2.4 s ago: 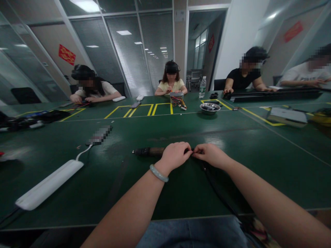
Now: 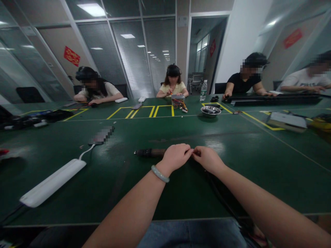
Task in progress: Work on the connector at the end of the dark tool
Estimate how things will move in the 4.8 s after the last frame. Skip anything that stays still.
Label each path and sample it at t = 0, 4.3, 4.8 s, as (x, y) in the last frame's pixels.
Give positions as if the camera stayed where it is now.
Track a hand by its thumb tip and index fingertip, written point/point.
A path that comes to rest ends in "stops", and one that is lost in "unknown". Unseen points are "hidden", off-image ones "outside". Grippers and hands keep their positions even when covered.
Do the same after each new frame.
left hand: (193, 150)/(189, 154) (193, 160)/(195, 153) (193, 161)/(195, 154)

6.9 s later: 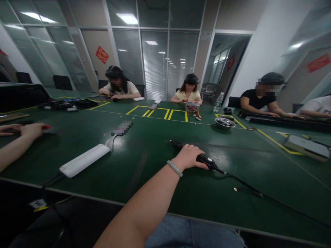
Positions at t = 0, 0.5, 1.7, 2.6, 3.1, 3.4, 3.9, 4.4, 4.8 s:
dark corded electric screwdriver: (193, 154) (178, 148) (182, 149) (179, 144) (177, 147) (179, 147) (178, 149) stops
left hand: (210, 170)/(205, 154) (200, 156)/(192, 147) (203, 156)/(196, 147) (195, 154)/(192, 145) (199, 159)/(193, 152) (202, 156)/(197, 150) (202, 157)/(201, 150) (201, 156)/(201, 153) (201, 156)/(201, 154)

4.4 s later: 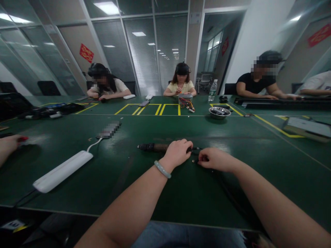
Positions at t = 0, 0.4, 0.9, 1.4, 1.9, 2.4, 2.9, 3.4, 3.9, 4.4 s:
right hand: (200, 163)/(201, 163) (199, 154)/(199, 154) (200, 159)/(199, 158) (200, 153)/(199, 154) (198, 156)/(198, 156) (199, 157)/(199, 157) (198, 157)/(198, 156) (197, 156)/(195, 153) stops

